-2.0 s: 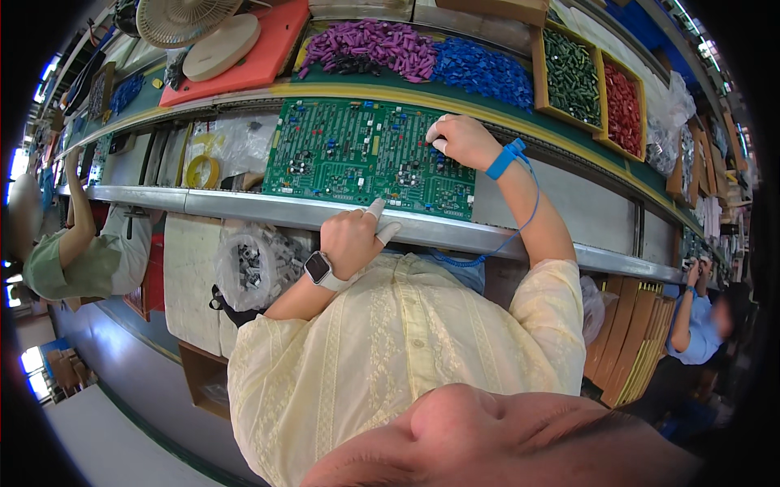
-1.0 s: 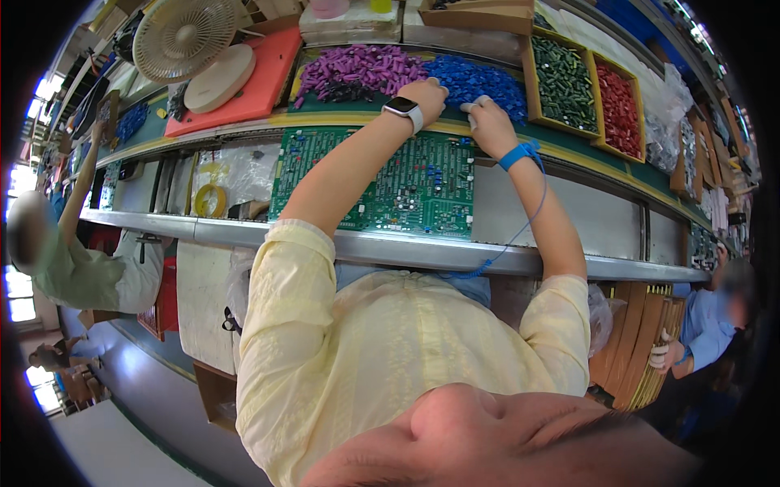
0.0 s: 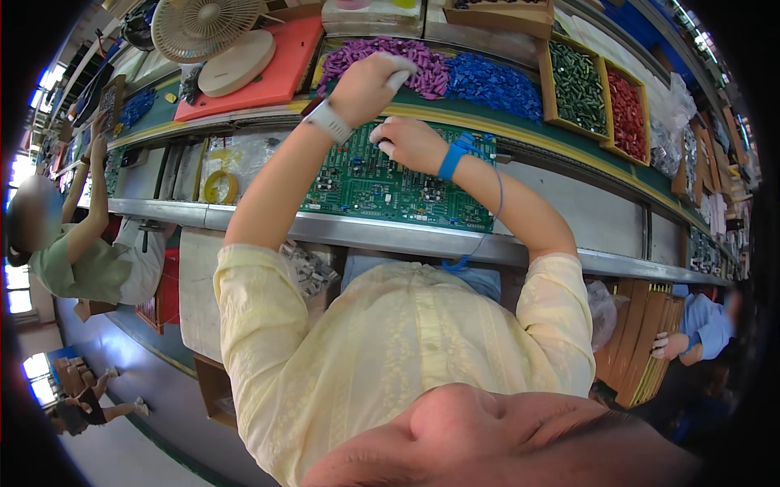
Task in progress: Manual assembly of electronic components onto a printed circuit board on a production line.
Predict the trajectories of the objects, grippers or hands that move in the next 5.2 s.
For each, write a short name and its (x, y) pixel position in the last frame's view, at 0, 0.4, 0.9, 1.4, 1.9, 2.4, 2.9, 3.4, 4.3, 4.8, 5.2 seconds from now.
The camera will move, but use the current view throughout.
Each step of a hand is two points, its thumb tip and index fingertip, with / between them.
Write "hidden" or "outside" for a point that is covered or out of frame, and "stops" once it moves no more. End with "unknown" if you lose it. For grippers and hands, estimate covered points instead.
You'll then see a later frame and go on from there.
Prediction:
left hand: (406, 79)/(411, 67) (357, 180)/(362, 167) (361, 209)/(366, 194) (337, 169)/(338, 159) (348, 153)/(349, 150) (351, 153)/(352, 150) (350, 156)/(351, 151) (351, 157)/(352, 151) (319, 158)/(321, 145) (321, 165)/(323, 151) (323, 167)/(324, 153)
right hand: (381, 147)/(375, 143) (368, 150)/(361, 147) (368, 148)/(363, 146) (367, 150)/(360, 147) (434, 98)/(435, 88) (479, 97)/(480, 87) (483, 97)/(478, 89) (444, 101)/(436, 93) (365, 146)/(358, 141) (365, 148)/(358, 145) (490, 77)/(483, 65)

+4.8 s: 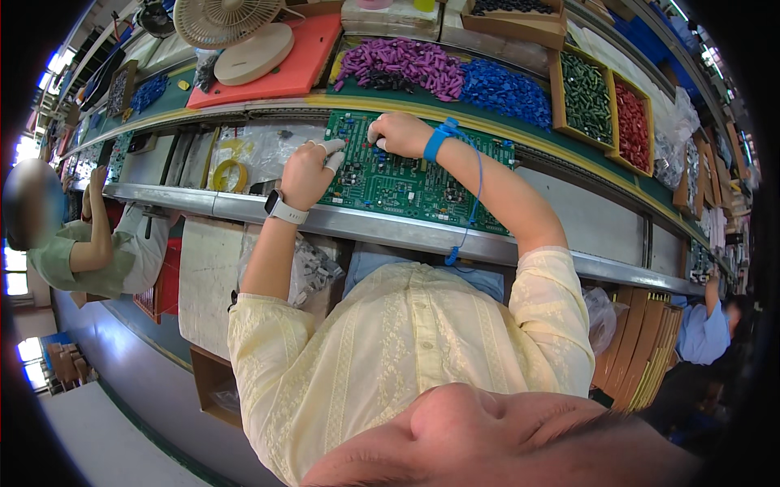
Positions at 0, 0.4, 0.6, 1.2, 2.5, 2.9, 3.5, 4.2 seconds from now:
dark green capacitor: hidden hidden hidden hidden (451, 161) (453, 173) (458, 182) hidden
left hand: (337, 156)/(341, 143) (340, 158)/(342, 144) (353, 154)/(354, 141) (408, 159)/(406, 145) (451, 168)/(452, 157) (447, 177)/(450, 168) (450, 186)/(454, 179) (457, 191)/(462, 186)
right hand: (381, 144)/(374, 140) (507, 84)/(501, 72) (573, 111)/(575, 104) (573, 110)/(576, 98) (473, 168)/(469, 148) (491, 176)/(483, 162) (475, 184)/(471, 176) (479, 187)/(475, 181)

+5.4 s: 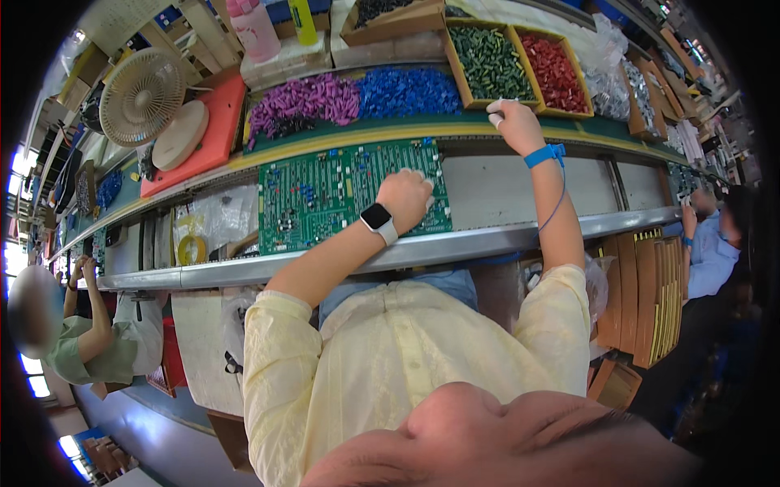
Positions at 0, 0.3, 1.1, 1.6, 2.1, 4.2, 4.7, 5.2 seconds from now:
left hand: (429, 201)/(425, 193) (427, 198)/(434, 189) (283, 211)/(284, 202) (289, 216)/(292, 206) (291, 216)/(294, 207) (258, 311)/(256, 310) stops
right hand: (492, 117)/(490, 112) (493, 84)/(491, 75) (325, 184)/(318, 178) (312, 202)/(308, 197) (311, 202)/(310, 198) (567, 97)/(570, 92) (564, 96)/(565, 90) (563, 96)/(563, 88)

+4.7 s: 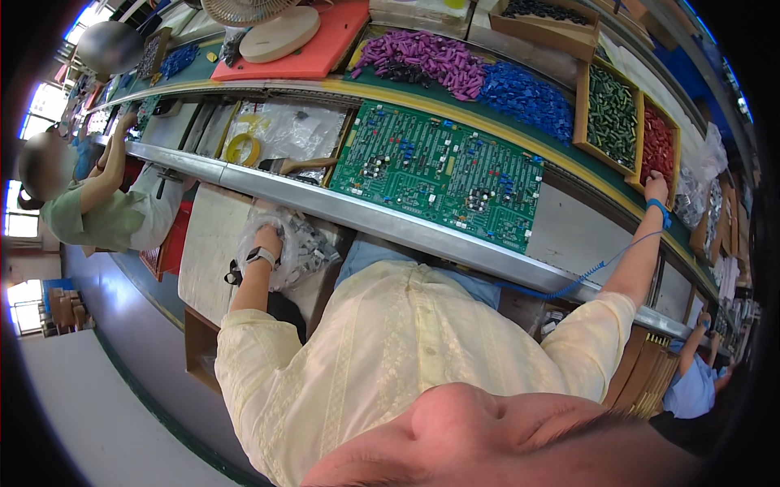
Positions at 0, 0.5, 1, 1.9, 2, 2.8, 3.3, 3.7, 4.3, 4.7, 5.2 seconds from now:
red capacitor: hidden hidden hidden (560, 199) (539, 214) (527, 235) (524, 232) hidden hidden hidden hidden
red capacitor: hidden hidden hidden hidden (555, 222) hidden hidden (518, 233) (501, 219) (487, 218) (441, 202)
purple capacitor: hidden hidden hidden hidden hidden hidden (453, 182) (453, 216) (453, 218) (457, 222) hidden
left hand: (277, 238)/(275, 234) (276, 237)/(275, 232) (245, 227)/(245, 216) (349, 79)/(346, 74) (353, 72)/(350, 67) (354, 74)/(351, 65) (445, 180)/(449, 170) (444, 216)/(448, 210) (444, 217)/(448, 216) (451, 225)/(460, 215) (369, 63)/(360, 56)
right hand: (650, 176)/(653, 171) (650, 176)/(652, 169) (666, 172)/(669, 169) (562, 205)/(559, 188) (540, 221)/(538, 203) (529, 240)/(531, 238) (525, 240)/(529, 233) (511, 239)/(503, 223) (498, 230)/(496, 210) (488, 230)/(486, 210) (446, 212)/(446, 198)

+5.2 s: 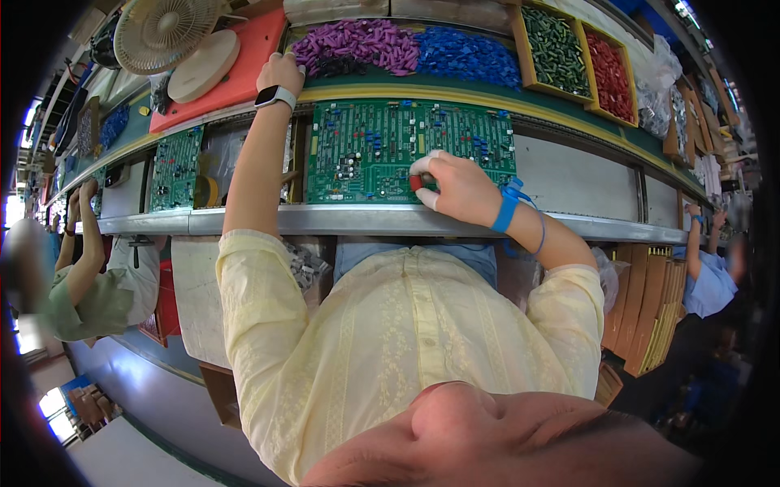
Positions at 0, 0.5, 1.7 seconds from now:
left hand: (302, 65)/(291, 61) (300, 66)/(297, 62) (319, 186)/(324, 175)
right hand: (423, 191)/(419, 177) (423, 189)/(423, 181) (403, 227)/(402, 210)

